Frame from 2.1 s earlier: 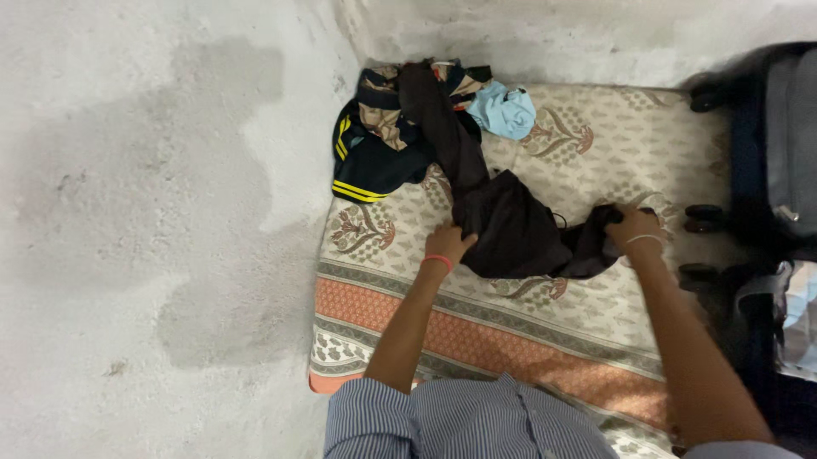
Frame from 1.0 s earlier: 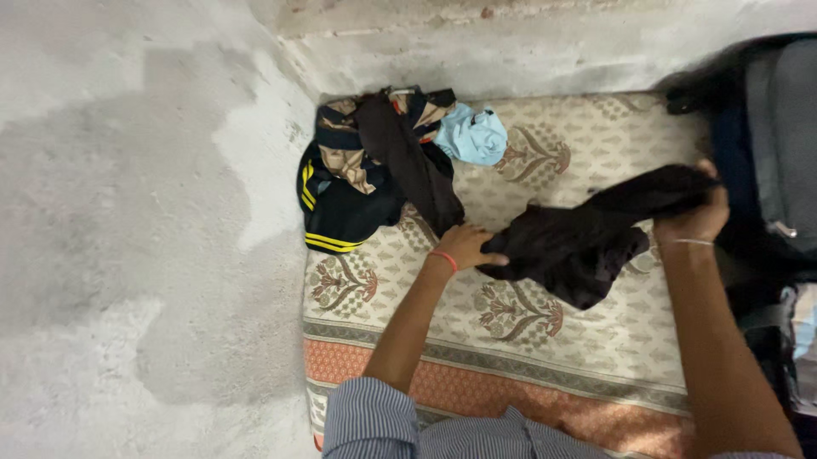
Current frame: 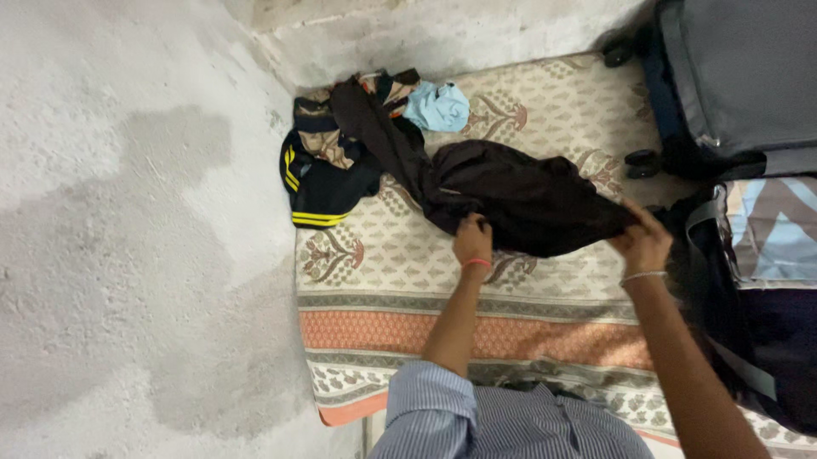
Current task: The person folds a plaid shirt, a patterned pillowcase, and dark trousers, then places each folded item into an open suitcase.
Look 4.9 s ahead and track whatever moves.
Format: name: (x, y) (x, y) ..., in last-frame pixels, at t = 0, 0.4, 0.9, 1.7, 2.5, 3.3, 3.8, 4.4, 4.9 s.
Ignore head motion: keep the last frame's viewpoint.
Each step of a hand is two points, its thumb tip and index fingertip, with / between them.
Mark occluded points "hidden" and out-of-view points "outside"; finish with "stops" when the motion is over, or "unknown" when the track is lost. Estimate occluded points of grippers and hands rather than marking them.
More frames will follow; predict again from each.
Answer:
dark brown trousers: (504, 194) (500, 188) (500, 194) (499, 174) (464, 184) (528, 145) (552, 153) (551, 169) (549, 213)
left hand: (488, 222)/(480, 217) (453, 205)/(464, 189) (447, 210)/(447, 175) (440, 131)/(427, 120) (525, 172)/(522, 159) (545, 168)/(549, 167) (401, 176)/(404, 174) (511, 224)/(519, 207) (489, 200)/(484, 190)
right hand: (629, 227)/(625, 201) (631, 174)/(613, 168) (591, 178)/(595, 161) (574, 131)/(586, 135) (533, 185)/(533, 151) (675, 159)/(676, 148) (693, 176)/(721, 170) (667, 192)/(695, 183) (648, 221)/(680, 222)

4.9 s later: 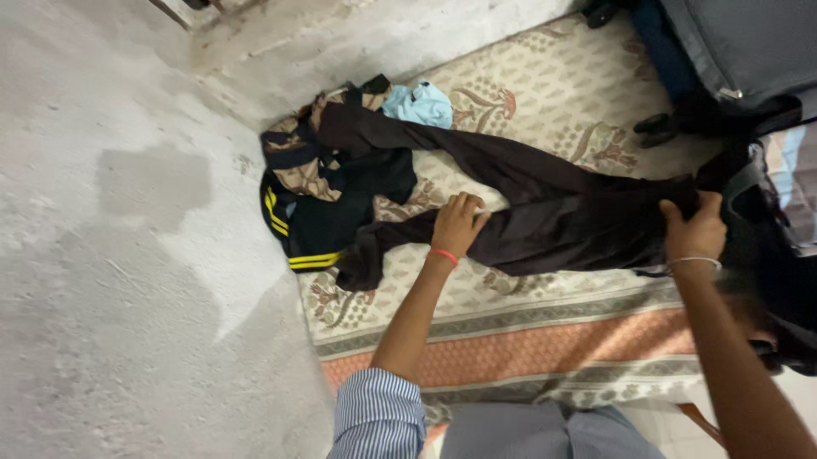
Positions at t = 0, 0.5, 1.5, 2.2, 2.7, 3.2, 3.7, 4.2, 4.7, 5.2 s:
dark brown trousers: (555, 217) (566, 215) (525, 172) (552, 207) (525, 202) (522, 208) (524, 211) (528, 204) (551, 155) (557, 230)
left hand: (487, 215)/(478, 206) (504, 218)/(500, 212) (457, 191)/(448, 188) (518, 187)/(511, 177) (489, 228)/(477, 210) (480, 244)/(477, 233) (460, 224)/(460, 222) (450, 170)/(453, 170) (432, 188)/(432, 184) (537, 195)/(533, 194)
right hand: (667, 204)/(703, 199) (664, 213)/(687, 201) (682, 113)/(695, 90) (569, 167)/(572, 119) (580, 183)/(584, 172) (596, 188)/(599, 181) (598, 205)/(606, 190) (593, 200)/(597, 186) (616, 121)/(612, 105) (548, 208)/(539, 178)

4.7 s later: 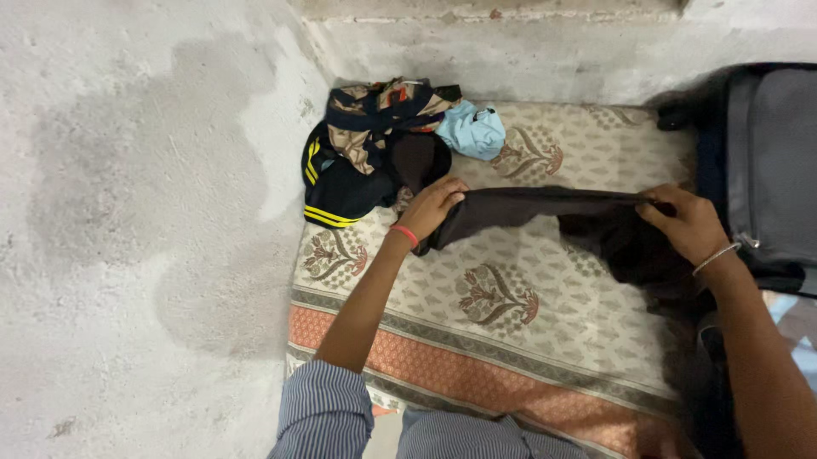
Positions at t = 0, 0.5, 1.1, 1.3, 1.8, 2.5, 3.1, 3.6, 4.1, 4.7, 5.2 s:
dark brown trousers: (574, 214) (550, 282) (569, 266) (568, 271) (558, 272) (559, 261) (546, 264) (552, 253) (556, 253) (490, 238) (423, 310)
left hand: (461, 196)/(462, 193) (548, 245)/(545, 242) (470, 280)/(468, 265) (450, 268)/(448, 258) (459, 237)/(457, 222) (481, 193)/(483, 182) (452, 235)/(453, 230) (457, 230)/(458, 226) (397, 234)/(408, 230) (337, 189)/(338, 195) (403, 191)/(377, 155)
right hand: (643, 211)/(647, 197) (551, 259)/(556, 231) (599, 242)/(611, 229) (598, 254)/(611, 242) (608, 278)/(624, 268) (624, 274)/(634, 267) (624, 267)/(635, 259) (622, 256)/(634, 251) (621, 236)/(635, 224) (555, 240)/(568, 226) (451, 313)/(458, 281)

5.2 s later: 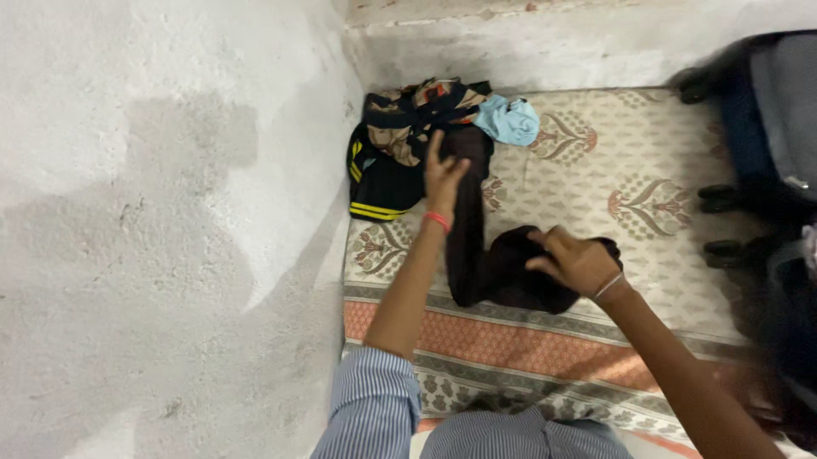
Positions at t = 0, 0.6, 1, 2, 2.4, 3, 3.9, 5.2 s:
dark brown trousers: (498, 270) (569, 254) (595, 238) (613, 208) (624, 229) (583, 207) (551, 225) (552, 225)
left hand: (469, 162)/(441, 133) (594, 201)/(578, 152) (503, 274)/(503, 249) (494, 236)/(479, 245) (486, 229)/(476, 226) (430, 191)/(433, 184) (437, 249)/(427, 239) (540, 244)/(527, 216)
right hand: (531, 266)/(534, 237) (617, 160)/(618, 173) (704, 143)/(678, 169) (776, 130)/(747, 157) (785, 162)/(754, 181) (724, 121)/(716, 145) (635, 238)/(635, 235) (597, 235)/(617, 213)

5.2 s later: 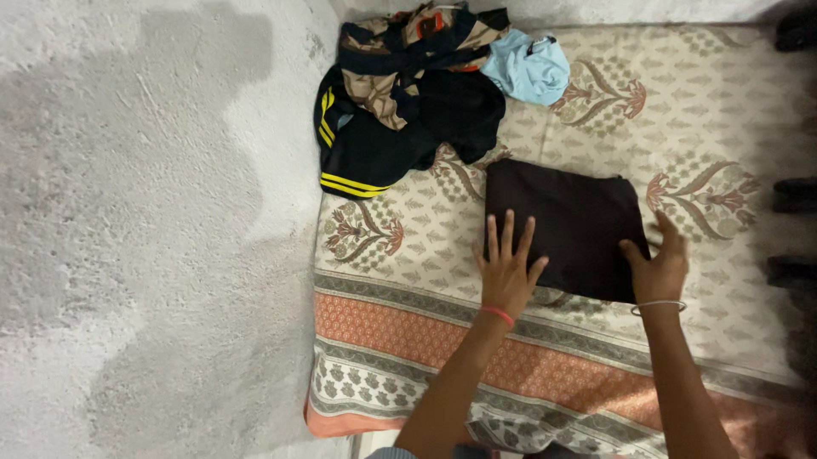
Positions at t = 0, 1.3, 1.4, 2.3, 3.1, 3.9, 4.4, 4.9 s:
dark brown trousers: (566, 229) outside outside outside outside outside outside outside
left hand: (547, 256)/(532, 219) (777, 266)/(746, 237) outside outside outside outside outside outside
right hand: (625, 243)/(655, 214) outside outside outside outside outside outside outside

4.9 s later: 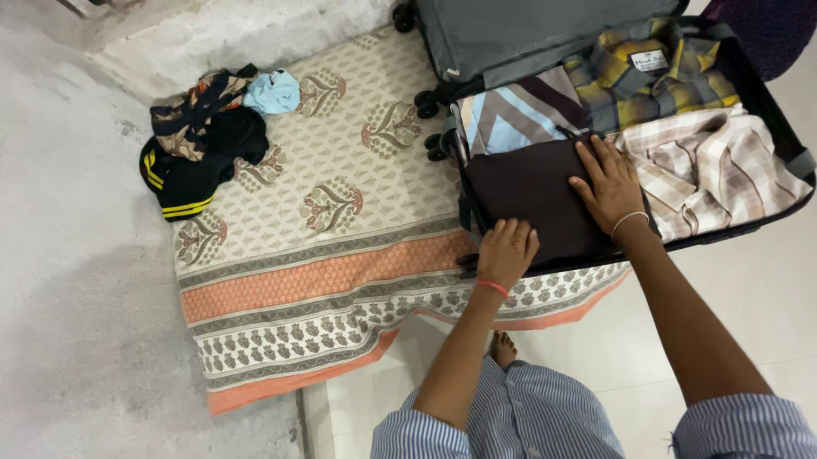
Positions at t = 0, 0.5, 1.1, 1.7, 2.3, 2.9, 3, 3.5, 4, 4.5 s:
navy and beige patterned pillowcase: (186, 124) (186, 124) (186, 124) (186, 124) (186, 124) (196, 151) (189, 147) (212, 134) (329, 171) (318, 192)
left hand: (535, 233)/(527, 231) (529, 253)/(521, 250) (552, 236)/(517, 191) (362, 228)/(338, 195) (250, 213)/(229, 195) (203, 166)/(202, 162) (191, 157)/(196, 157) (207, 159)/(221, 164) (229, 182)/(236, 180) (297, 238)/(288, 226)
right hand: (573, 180)/(581, 143) (571, 178)/(581, 140) (553, 189)/(574, 148) (351, 221)/(340, 185) (240, 192)/(235, 172) (229, 170)/(230, 163) (230, 164)/(233, 162) (234, 119)/(230, 120) (306, 139)/(309, 132) (360, 225)/(357, 201)

